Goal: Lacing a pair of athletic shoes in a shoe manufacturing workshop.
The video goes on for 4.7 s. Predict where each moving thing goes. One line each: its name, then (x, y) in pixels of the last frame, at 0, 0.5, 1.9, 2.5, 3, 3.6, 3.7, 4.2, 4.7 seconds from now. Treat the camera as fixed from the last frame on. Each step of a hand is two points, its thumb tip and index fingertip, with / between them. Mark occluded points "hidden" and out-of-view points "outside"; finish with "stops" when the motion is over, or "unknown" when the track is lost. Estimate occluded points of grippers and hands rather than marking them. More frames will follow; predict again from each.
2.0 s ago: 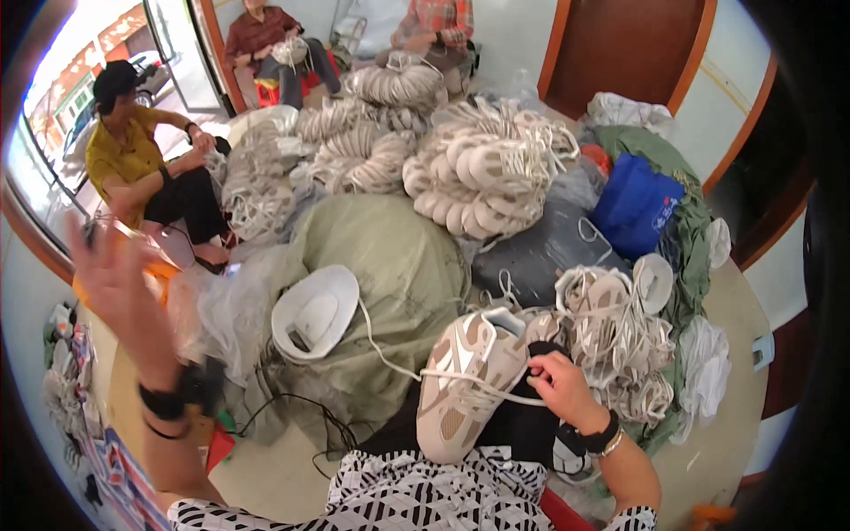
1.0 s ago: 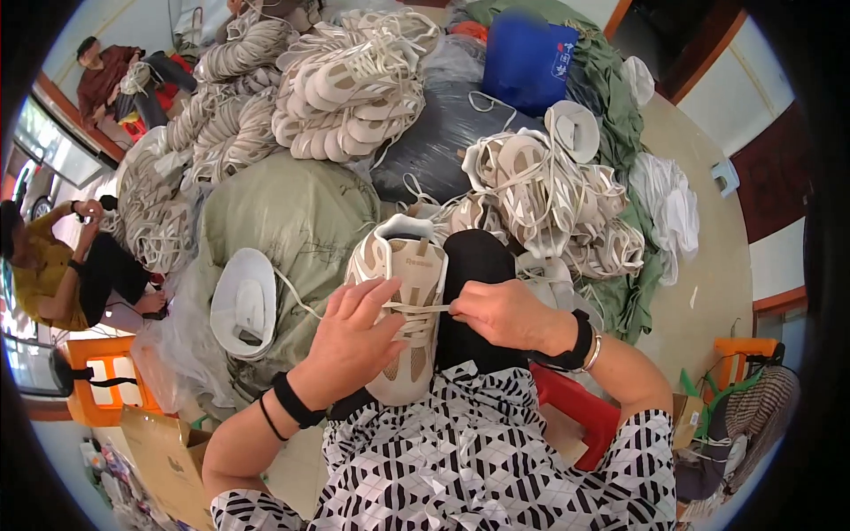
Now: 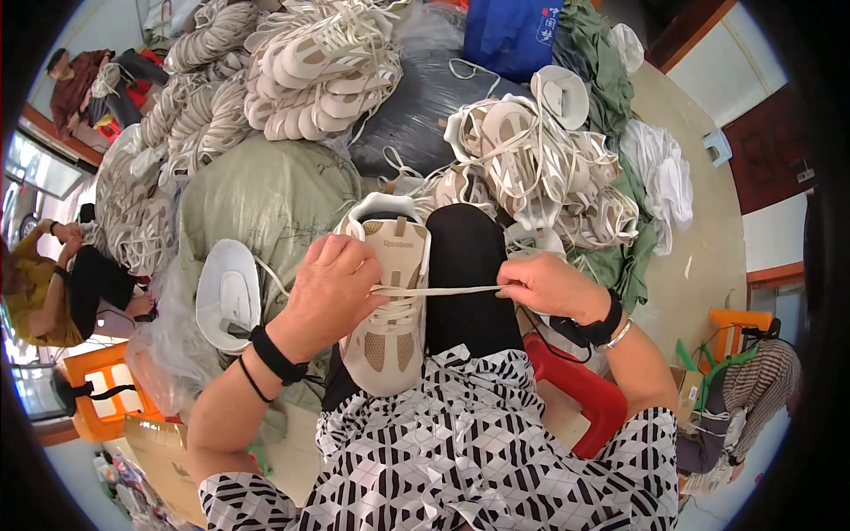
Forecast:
beige and white sneaker upper: (386, 295) (380, 296) (370, 296) (370, 296) (369, 295) (377, 293) (370, 296) (383, 295) (381, 295)
flat cream shoelace: (406, 293) (390, 293) (391, 289) (382, 292) (377, 291) (372, 297) (364, 299) (381, 296) (393, 301)
left hand: (373, 295)/(372, 284) (363, 281)/(353, 273) (168, 253)/(188, 244) (124, 292)/(126, 285) (314, 252)/(337, 263) (181, 299)/(180, 304) (178, 303)/(178, 307) (205, 301)/(217, 300) (368, 276)/(371, 278)
right hand: (504, 295)/(507, 286) (428, 312)/(431, 295) (611, 202)/(602, 194) (642, 245)/(637, 248) (489, 240)/(482, 218) (429, 287)/(437, 286) (431, 285)/(438, 285) (435, 298)/(436, 292) (441, 288)/(429, 279)

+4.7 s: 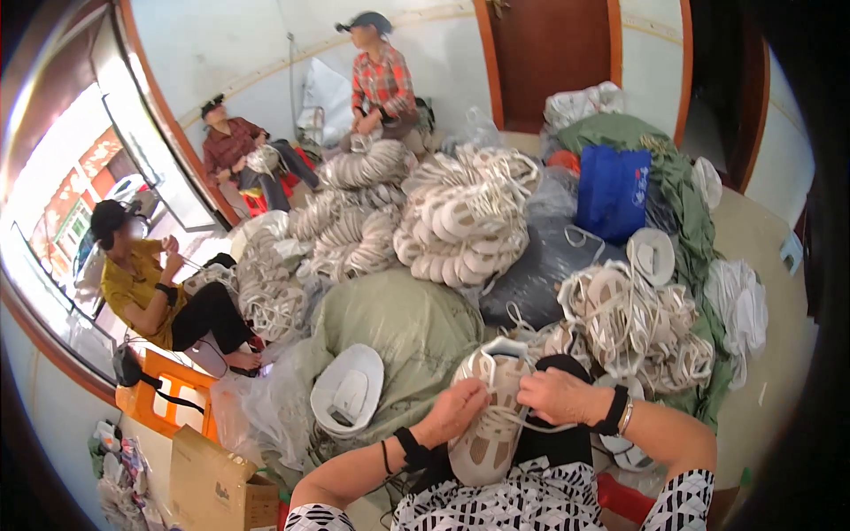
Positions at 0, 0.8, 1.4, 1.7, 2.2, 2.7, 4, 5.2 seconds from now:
flat cream shoelace: (499, 416) (505, 410) (521, 415) (511, 414) (500, 417) (500, 412) (498, 421) (496, 422)
left hand: (485, 393)/(486, 396) (500, 398)/(501, 400) (511, 403)/(512, 399) (487, 400)/(486, 400) (468, 404)/(467, 412) (472, 398)/(468, 403) (497, 400)/(487, 395) (464, 378)/(474, 384)
right hand: (537, 412)/(530, 402) (530, 410)/(532, 406) (568, 348)/(565, 352) (553, 374)/(543, 382) (550, 374)/(538, 377) (549, 370)/(538, 376) (536, 399)/(532, 397) (538, 394)/(533, 387)

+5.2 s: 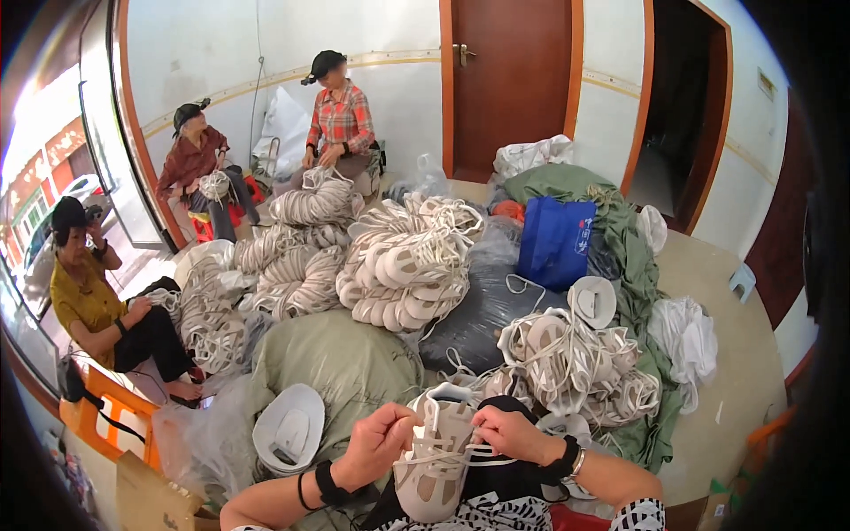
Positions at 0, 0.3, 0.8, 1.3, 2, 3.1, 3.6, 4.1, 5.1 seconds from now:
left hand: (407, 419)/(417, 424) (404, 432)/(421, 424) (426, 443)/(434, 435) (418, 451)/(422, 448) (436, 435)/(444, 429) (428, 426)/(436, 422) (428, 437)/(438, 423) (426, 436)/(435, 425) (440, 429)/(443, 421)
right hand: (481, 433)/(476, 426) (467, 441)/(468, 435) (463, 438)/(460, 427) (482, 428)/(482, 427) (465, 441)/(465, 440) (465, 444)/(465, 441) (461, 439)/(463, 436) (452, 434)/(458, 433) (442, 438)/(443, 431)

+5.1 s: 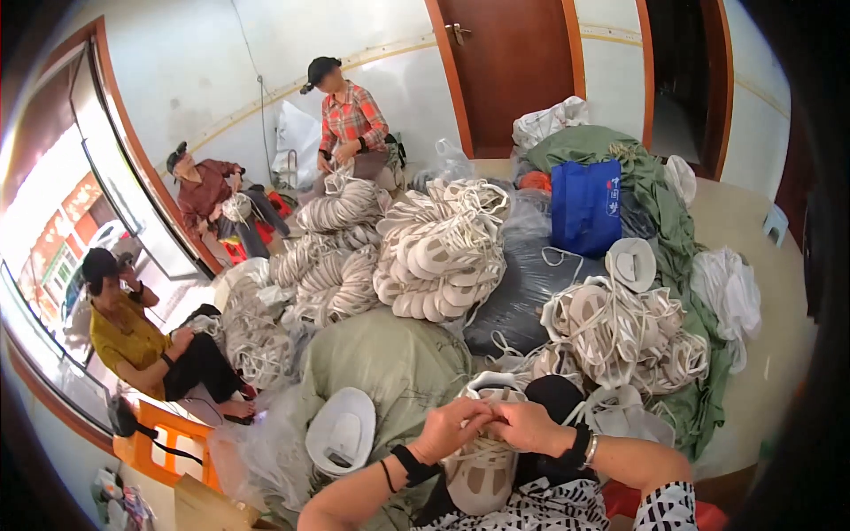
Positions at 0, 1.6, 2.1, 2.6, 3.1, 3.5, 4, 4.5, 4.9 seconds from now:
flat cream shoelace: (483, 453) (490, 441) (489, 441) (491, 441) (492, 443) (492, 442) (495, 439) (493, 446) (487, 431)
left hand: (485, 415)/(486, 407) (468, 417)/(474, 411) (466, 419)/(473, 413) (476, 421)/(490, 411) (474, 421)/(494, 406) (476, 422)/(493, 404) (480, 427)/(491, 413) (484, 437)/(485, 428) (410, 405)/(412, 401)
right hand: (487, 424)/(488, 416) outside/(545, 522) outside/(491, 530) (510, 424)/(509, 420) (510, 424)/(509, 421) (509, 421)/(509, 420) (505, 418)/(502, 419) (508, 426)/(516, 423) (610, 384)/(619, 380)

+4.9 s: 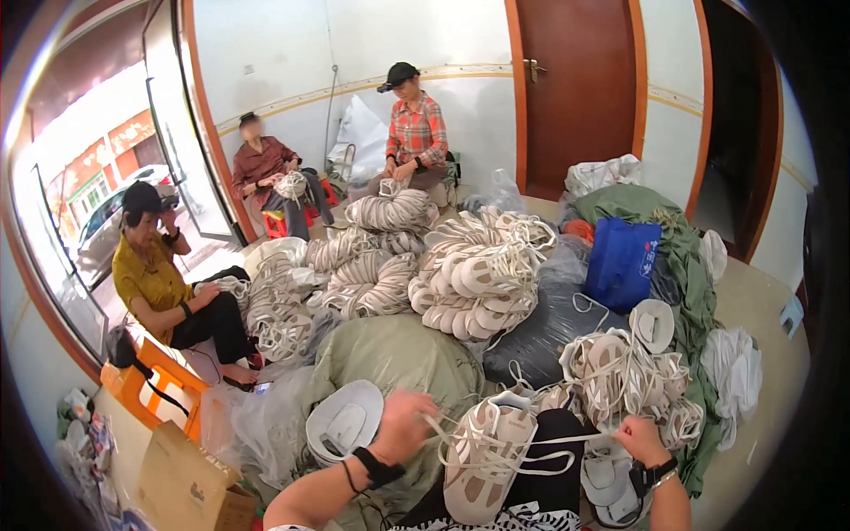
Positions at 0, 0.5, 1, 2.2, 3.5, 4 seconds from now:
left hand: (427, 417)/(432, 414) (328, 403)/(321, 391) (460, 435)/(466, 426) (478, 456)/(477, 453) (482, 443)/(485, 435) (481, 442)/(482, 436)
right hand: (612, 438)/(621, 436) (593, 467)/(596, 464) (583, 452)/(583, 450) (521, 456)/(525, 449) (519, 481)/(521, 474) (526, 464)/(532, 463)

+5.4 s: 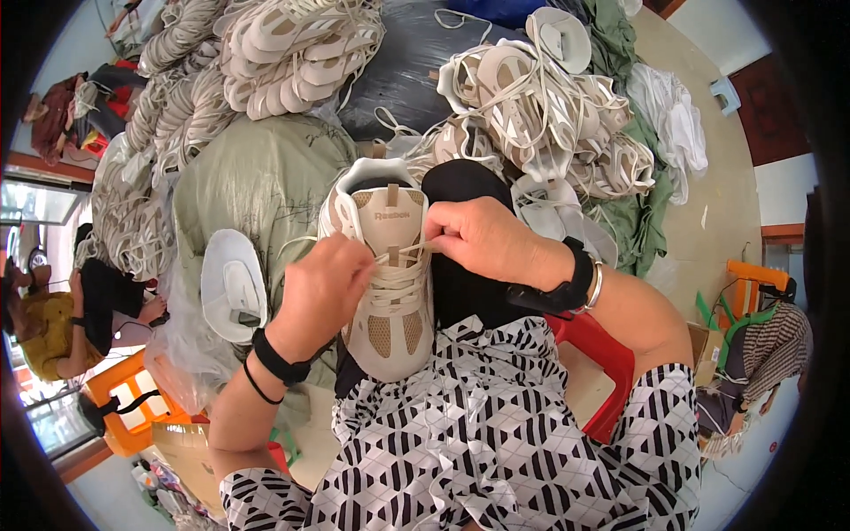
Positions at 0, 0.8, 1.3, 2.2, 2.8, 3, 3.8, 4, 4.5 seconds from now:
flat cream shoelace: (396, 271) (394, 276) (383, 278) (386, 265) (384, 259) (392, 251) (371, 265) (383, 265) (384, 265)
left hand: (367, 268)/(361, 262) (374, 293)/(364, 289) (344, 263)/(348, 246) (268, 271)/(294, 284) (238, 285)/(249, 276) (218, 283)/(224, 266) (182, 338)/(187, 330) (188, 322)/(191, 313) (318, 249)/(326, 246)
right hand: (435, 245)/(434, 237) (412, 251)/(409, 246) (433, 262)/(407, 253) (434, 238)/(439, 244) (612, 179)/(604, 170) (636, 195)/(633, 190) (448, 214)/(441, 207) (437, 258)/(441, 252) (438, 248)/(442, 244)

